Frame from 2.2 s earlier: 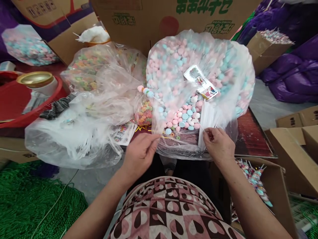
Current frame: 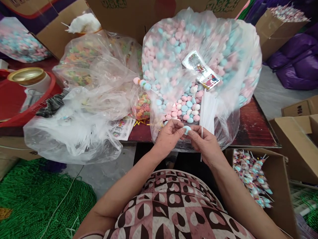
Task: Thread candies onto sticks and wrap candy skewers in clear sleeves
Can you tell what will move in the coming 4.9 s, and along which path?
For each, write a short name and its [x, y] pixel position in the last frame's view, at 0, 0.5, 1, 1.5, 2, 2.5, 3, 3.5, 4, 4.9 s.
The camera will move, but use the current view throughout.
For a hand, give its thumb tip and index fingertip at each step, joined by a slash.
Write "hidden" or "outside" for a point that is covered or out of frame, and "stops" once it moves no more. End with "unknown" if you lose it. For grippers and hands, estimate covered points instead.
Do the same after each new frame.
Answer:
white plastic stick: [202, 143] [200, 146] [191, 148] [193, 148] [193, 150] [192, 149] [195, 144] [195, 142] [200, 140] [190, 145]
blue and white macaron candy: [187, 130] [182, 131] [182, 128] [180, 128] [183, 131] [179, 128] [192, 139] [192, 137] [198, 135] [187, 141]
left hand: [189, 128]/[183, 127] [186, 128]/[183, 128] [184, 127]/[181, 126] [184, 128]/[181, 125] [185, 132]/[185, 129] [181, 130]/[182, 126] [190, 140]/[195, 137] [190, 140]/[194, 133] [172, 128]/[171, 129] [178, 123]/[176, 124]
right hand: [189, 129]/[188, 131] [196, 132]/[191, 127] [186, 147]/[178, 143] [188, 145]/[180, 145] [188, 144]/[180, 146] [188, 146]/[181, 148] [191, 143]/[193, 156] [193, 142]/[189, 147] [199, 142]/[194, 145] [190, 149]/[185, 153]

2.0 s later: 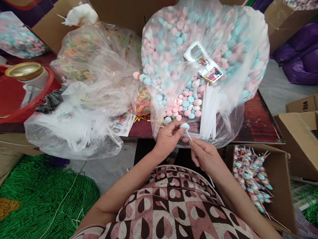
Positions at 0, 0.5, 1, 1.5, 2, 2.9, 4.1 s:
white plastic stick: [194, 145] [193, 144] [196, 140] [196, 137] [201, 136] [190, 141] [197, 136]
blue and white macaron candy: [184, 127] [180, 124] [193, 134] [193, 133] [199, 131] [188, 137] [196, 132]
orange gummy ring: hidden hidden hidden hidden hidden [179, 120] [196, 128]
left hand: [186, 128]/[186, 124] [182, 125]/[183, 122] [191, 136]/[196, 133] [191, 136]/[195, 129] [173, 124]/[172, 125] [179, 118]/[177, 119] [182, 123]/[187, 120]
right hand: [188, 140]/[181, 141] [189, 142]/[182, 144] [192, 139]/[193, 152] [194, 138]/[190, 143] [201, 137]/[195, 141] [191, 145]/[186, 149] [196, 138]/[191, 142]

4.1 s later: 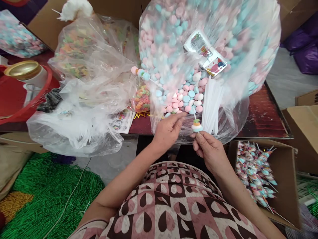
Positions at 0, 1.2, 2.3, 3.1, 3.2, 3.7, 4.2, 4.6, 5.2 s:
white plastic stick: [198, 132] [190, 120] [192, 141] [190, 142] [189, 141] [189, 137] [200, 131] [198, 134] [187, 139]
blue and white macaron candy: [197, 128] [188, 113] [190, 139] [188, 139] [187, 138] [188, 135] [199, 128] [197, 131] [186, 136]
orange gummy ring: [197, 124] [186, 107] [188, 135] [185, 135] [185, 133] [187, 132] [198, 124] [196, 126] [184, 132]
pink and blue macaron candy: hidden [181, 122] [177, 119] [180, 122] [181, 121] [187, 126] [198, 118] [195, 120] [182, 125]
left hand: [182, 119]/[187, 116] [180, 119]/[184, 119] [179, 118]/[180, 113] [182, 122]/[184, 117] [183, 121]/[185, 116] [186, 128]/[193, 121] [173, 114]/[177, 113] [171, 116]/[172, 116] [179, 118]/[174, 118]
right hand: [196, 134]/[192, 138] [182, 121]/[185, 121] [195, 147]/[187, 145] [192, 146]/[184, 146] [190, 145]/[183, 146] [188, 138]/[186, 146] [199, 133]/[194, 137] [198, 135]/[192, 138] [187, 141]/[182, 145]

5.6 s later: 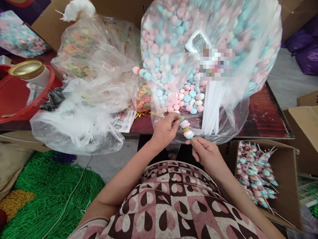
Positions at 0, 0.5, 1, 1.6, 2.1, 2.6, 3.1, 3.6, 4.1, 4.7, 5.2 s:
white plastic stick: [190, 137] [193, 136] [191, 137] [189, 139] [190, 140] [194, 134] [195, 134] [196, 133] [194, 116] stops
blue and white macaron candy: [189, 134] [192, 132] [190, 134] [188, 136] [188, 136] [193, 130] [194, 131] [195, 130] [193, 112] stops
orange gummy ring: [187, 130] [191, 128] [189, 130] [186, 132] [187, 132] [192, 126] [193, 127] [194, 125] [191, 108] stops
pink and blue macaron candy: [185, 124] [189, 122] [187, 124] [183, 126] [185, 126] [190, 120] [192, 121] [193, 119] [189, 101] stops
green gummy ring: [181, 119] [188, 118] [185, 119] [181, 122] [183, 122] [189, 115] [190, 117] [192, 114] [188, 96] stops
left hand: [179, 120]/[180, 119] [169, 113]/[172, 111] [171, 117]/[171, 115] [178, 115]/[178, 117] [184, 117]/[183, 122] [178, 110]/[180, 111] [175, 111]/[175, 110] [175, 110]/[175, 109] [189, 118]/[188, 120] [185, 114]/[183, 120] [184, 119]/[188, 120]
right hand: [191, 139]/[185, 144] [195, 136]/[187, 139] [192, 138]/[185, 142] [189, 141]/[184, 145] [190, 141]/[185, 145] [194, 135]/[187, 138] [195, 136]/[188, 138] [197, 134]/[190, 136] [191, 119]/[188, 118] [189, 121]/[188, 122] [188, 121]/[186, 122]

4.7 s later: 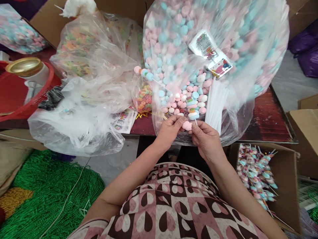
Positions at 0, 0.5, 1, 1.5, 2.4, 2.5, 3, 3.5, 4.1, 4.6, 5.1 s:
white plastic stick: [195, 119] [196, 119] [196, 120] [196, 122] [195, 123] [195, 123] [199, 120] [194, 122] [196, 122] [193, 133] [193, 134]
blue and white macaron candy: [194, 116] [194, 115] [195, 116] [194, 118] [194, 118] [194, 118] [197, 116] [193, 118] [195, 118] [190, 130] [190, 131]
orange gummy ring: [193, 111] [193, 110] [194, 112] [193, 114] [193, 114] [193, 114] [197, 111] [192, 113] [194, 113] [188, 126] [188, 127]
pink and blue macaron candy: [192, 104] [192, 104] [193, 105] [192, 106] [192, 107] [192, 107] [196, 105] [191, 106] [193, 107] [185, 120] [184, 122]
green gummy ring: [190, 100] [191, 100] [191, 100] [190, 101] [190, 102] [190, 102] [196, 100] [190, 101] [192, 102] [183, 116] [181, 118]
pink macaron candy: [187, 125] [186, 126] [186, 126] [188, 127] [185, 125] [185, 125] [183, 123] [185, 124] [183, 121] [175, 113] [175, 113]
left hand: [187, 116]/[185, 122] [186, 121]/[190, 122] [184, 122]/[185, 124] [188, 121]/[185, 121] [191, 127]/[190, 123] [189, 123]/[189, 121] [186, 118]/[186, 119] [188, 121]/[189, 120] [187, 118]/[187, 119] [179, 111]/[177, 112] [178, 111]/[178, 111]
right hand: [192, 124]/[190, 125] [191, 124]/[188, 124] [190, 125]/[189, 126] [190, 126]/[189, 127] [192, 126]/[189, 127] [194, 126]/[188, 125] [196, 125]/[191, 123] [187, 127]/[187, 126] [194, 127]/[189, 123] [194, 138]/[185, 135] [194, 138]/[186, 137]

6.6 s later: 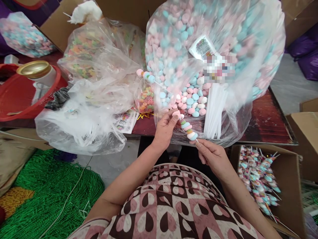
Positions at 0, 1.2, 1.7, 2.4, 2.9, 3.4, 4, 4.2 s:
white plastic stick: [194, 138] [196, 138] [196, 140] [191, 140] [188, 140] stops
blue and white macaron candy: [192, 135] [194, 136] [193, 138] [189, 137] [186, 137] stops
orange gummy ring: [190, 131] [192, 132] [191, 134] [187, 133] stops
left hand: [179, 114]/[179, 109] [178, 116]/[180, 111] [179, 115]/[179, 111] [178, 115]/[179, 112] [178, 115]/[179, 115] [180, 116]/[182, 116] stops
right hand: [195, 142]/[188, 142] [198, 145]/[191, 140] [197, 145]/[190, 144] [192, 144]/[185, 144] [187, 143]/[181, 144] stops

